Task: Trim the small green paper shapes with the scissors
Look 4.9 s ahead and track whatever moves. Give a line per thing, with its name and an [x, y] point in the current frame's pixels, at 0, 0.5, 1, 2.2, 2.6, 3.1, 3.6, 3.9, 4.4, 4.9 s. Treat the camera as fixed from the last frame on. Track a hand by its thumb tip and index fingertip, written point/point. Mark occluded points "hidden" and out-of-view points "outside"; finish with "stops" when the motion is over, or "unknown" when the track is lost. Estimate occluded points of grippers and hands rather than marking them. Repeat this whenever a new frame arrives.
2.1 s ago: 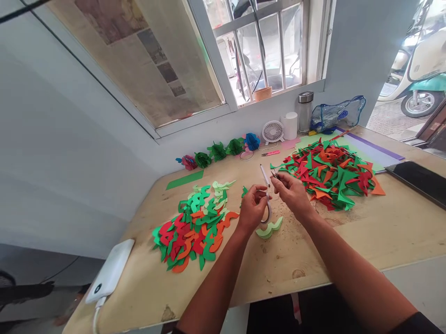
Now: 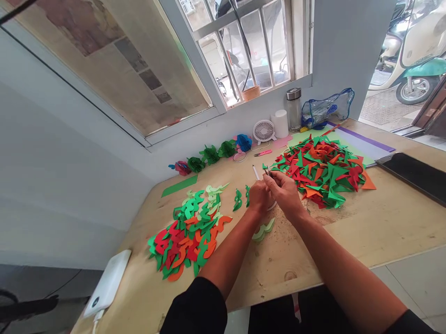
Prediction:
small black scissors: [269, 174] [270, 174] [265, 176] [261, 190] [257, 196] [252, 205] [251, 208] [251, 207] [254, 198] [256, 199]
light green wavy paper shape: [263, 231] [263, 231] [263, 231] [262, 225] [233, 196] [239, 196] [239, 197] [238, 197] [239, 207] [243, 210]
right hand: [264, 177]/[264, 182] [264, 177]/[263, 181] [260, 180]/[262, 183] [252, 194]/[255, 192] [248, 201]/[252, 196] [245, 211]/[247, 205] [245, 214]/[250, 213] [245, 214]/[250, 212] [246, 205]/[248, 201] [247, 202]/[249, 205]

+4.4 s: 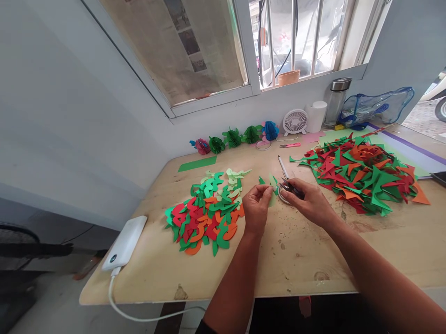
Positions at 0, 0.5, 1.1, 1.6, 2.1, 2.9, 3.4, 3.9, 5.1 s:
small black scissors: [291, 188] [295, 190] [295, 189] [296, 189] [295, 188] [295, 190] [295, 191] [303, 183] [302, 183]
light green wavy paper shape: [272, 195] [277, 199] [280, 202] [279, 201] [278, 201] [279, 200] [280, 201] [276, 200] [284, 199]
left hand: [271, 189]/[271, 189] [277, 191]/[278, 192] [281, 193]/[281, 192] [278, 192]/[279, 192] [279, 192]/[279, 192] [278, 192]/[279, 192] [279, 192]/[280, 192] [275, 191]/[275, 190] [283, 196]/[281, 189]
right hand: [282, 194]/[281, 191] [284, 192]/[284, 195] [287, 193]/[287, 197] [287, 192]/[289, 196] [285, 192]/[285, 194] [285, 192]/[283, 194] [285, 194]/[287, 199] [292, 185]/[292, 187] [288, 188]/[288, 177]

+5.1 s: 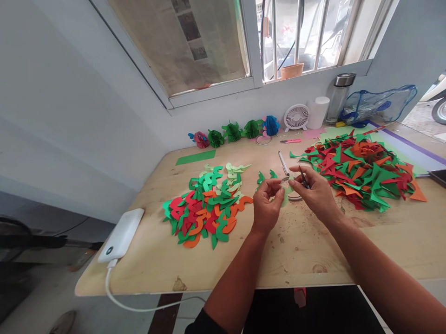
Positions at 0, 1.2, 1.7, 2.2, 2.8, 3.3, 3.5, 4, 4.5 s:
light green wavy paper shape: [286, 193] [285, 196] [287, 191] [286, 197] [282, 201] stops
right hand: [290, 182]/[289, 171] [289, 182]/[288, 173] [290, 181]/[289, 171] [288, 183]/[287, 174] [287, 183]/[287, 175] [286, 184]/[286, 176] [287, 184]/[287, 176] [288, 184]/[288, 187] [288, 185]/[288, 187]

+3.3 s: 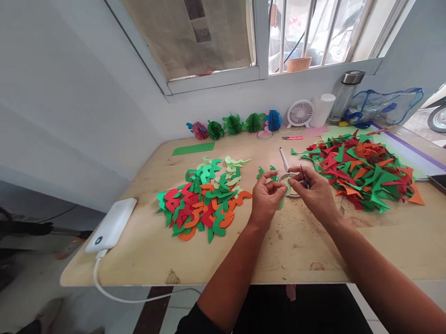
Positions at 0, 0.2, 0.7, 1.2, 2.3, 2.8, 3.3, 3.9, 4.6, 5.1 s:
right hand: [289, 181]/[289, 173] [290, 181]/[289, 173] [291, 181]/[290, 184] [291, 181]/[290, 184] [291, 181]/[290, 183] [291, 181]/[288, 183] [292, 181]/[290, 185] stops

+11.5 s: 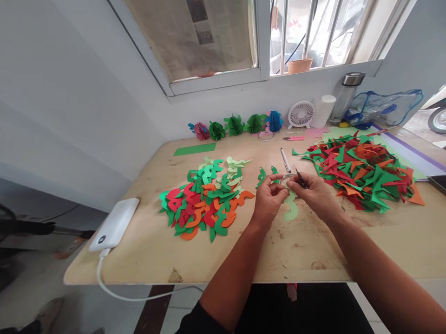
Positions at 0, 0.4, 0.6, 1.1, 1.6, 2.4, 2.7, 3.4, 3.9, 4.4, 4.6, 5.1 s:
light green wavy paper shape: [291, 205] [290, 197] [290, 194] [290, 196] [288, 196] [285, 200] [284, 200] [281, 200] stops
right hand: [287, 183]/[290, 188] [291, 177]/[296, 182] [293, 178]/[299, 183] [295, 176]/[297, 179] [292, 176]/[296, 183] [289, 181]/[292, 188] [288, 182]/[291, 188] [288, 183]/[291, 188] [286, 187]/[289, 191] [285, 186]/[290, 192] [285, 186]/[290, 193] [291, 180]/[294, 183]

